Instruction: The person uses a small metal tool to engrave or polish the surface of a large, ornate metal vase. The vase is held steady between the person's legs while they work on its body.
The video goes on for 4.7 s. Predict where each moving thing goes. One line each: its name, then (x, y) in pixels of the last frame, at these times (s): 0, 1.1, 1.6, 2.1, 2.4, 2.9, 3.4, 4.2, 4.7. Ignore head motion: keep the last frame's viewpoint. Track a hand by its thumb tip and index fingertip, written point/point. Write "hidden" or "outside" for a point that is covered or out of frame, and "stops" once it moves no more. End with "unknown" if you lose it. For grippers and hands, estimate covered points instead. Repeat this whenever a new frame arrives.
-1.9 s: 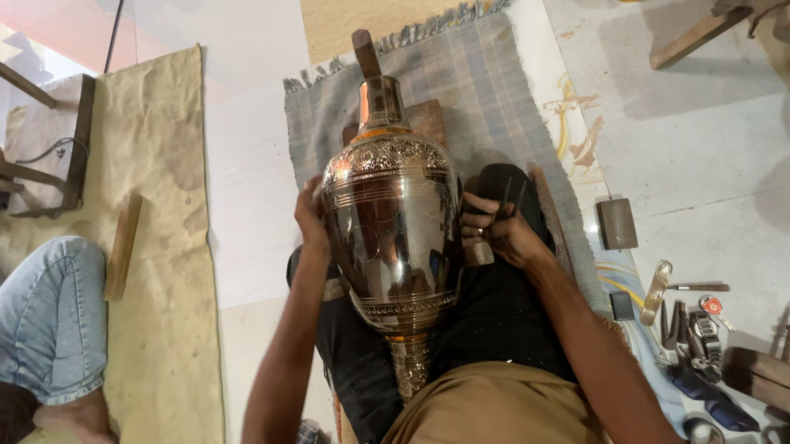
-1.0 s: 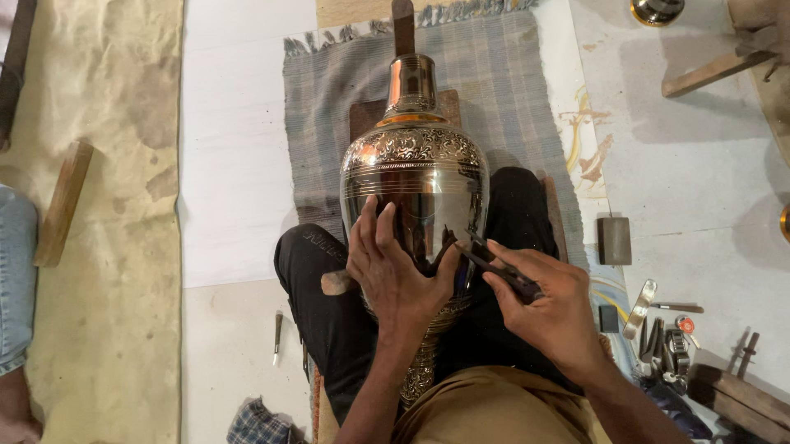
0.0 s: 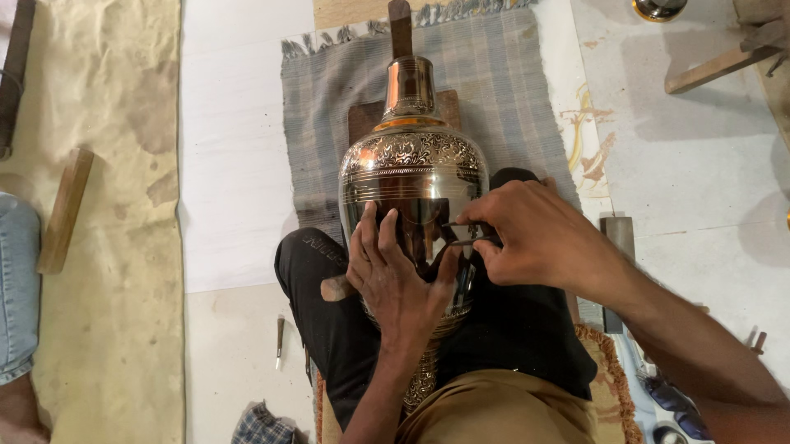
large engraved brass vase: (413, 216) (413, 215) (413, 221) (406, 219) (403, 218) (395, 220) (401, 211) (405, 210) (412, 224)
metal divider compass: (474, 236) (490, 249) (461, 245) (469, 238) (496, 243) (472, 240) (445, 247) (473, 238) (528, 213)
left hand: (458, 248)/(390, 211) (454, 251)/(394, 212) (458, 254)/(396, 214) (464, 258)/(396, 218) (466, 264)/(403, 218) (462, 265)/(392, 221) (459, 265)/(399, 219) (469, 268)/(393, 223) (455, 260)/(388, 225)
right hand: (490, 250)/(462, 229) (482, 264)/(479, 230) (478, 259)/(498, 230) (481, 247)/(493, 220) (486, 258)/(492, 232) (469, 253)/(489, 236) (447, 268)/(444, 253) (537, 239)/(533, 229) (492, 216)/(489, 207)

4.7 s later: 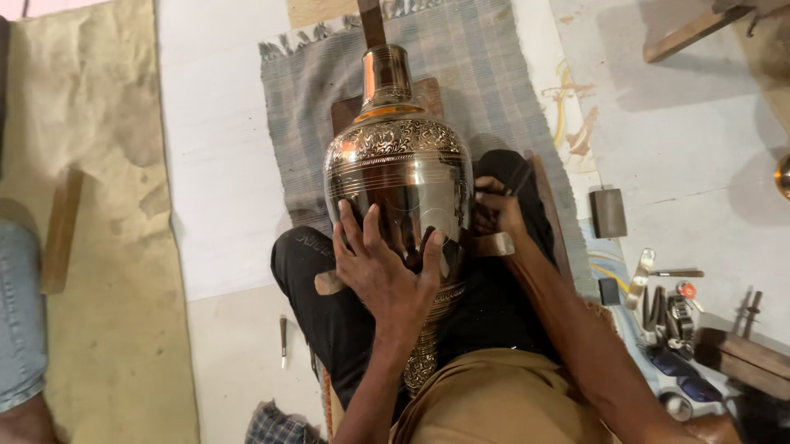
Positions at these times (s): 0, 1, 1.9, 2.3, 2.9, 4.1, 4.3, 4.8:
large engraved brass vase: (400, 207) (391, 203) (409, 190) stops
metal divider compass: (516, 187) (512, 176) (508, 239) (495, 234) (477, 201) (490, 226) stops
left hand: (442, 236)/(371, 207) (318, 134)/(346, 142) (451, 216)/(380, 178) (447, 220)/(382, 180) (451, 217)/(382, 177) (452, 221)/(383, 179) stops
right hand: (481, 194)/(477, 185) (489, 208)/(477, 155) (499, 253)/(494, 209) (483, 248)/(482, 207) (483, 216)/(463, 189) (480, 237)/(479, 202) stops

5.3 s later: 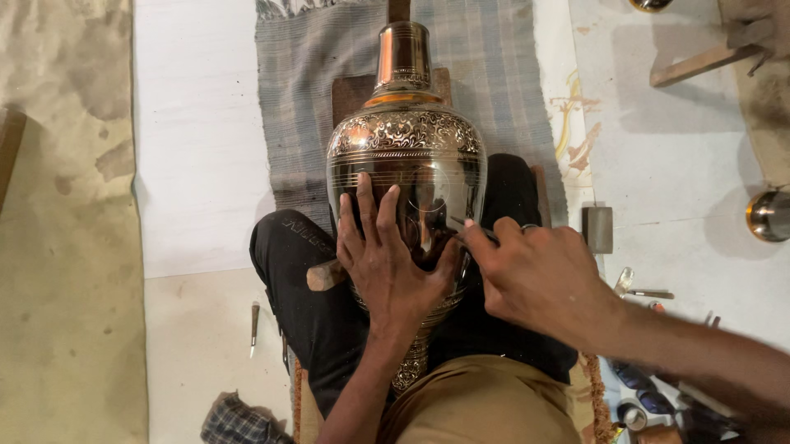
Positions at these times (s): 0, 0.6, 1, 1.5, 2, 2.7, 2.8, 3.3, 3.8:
metal divider compass: (475, 229) (465, 228) (485, 216) (490, 238) (479, 230) (486, 229) (478, 231) (536, 293) (482, 299)
left hand: (456, 237)/(389, 187) (459, 245)/(395, 182) (472, 248)/(401, 186) (471, 260)/(399, 193) (471, 259)/(392, 196) (463, 258)/(385, 202) (464, 258)/(383, 203) (421, 323)/(365, 291) (436, 339)/(426, 307)
right hand: (487, 272)/(475, 229) (518, 231)/(524, 229) (507, 237)/(481, 204) (492, 243)/(502, 257) (476, 250)/(477, 220) (512, 222)/(540, 214) (526, 218)/(548, 222) (527, 307)/(519, 304) (454, 301)/(471, 322)

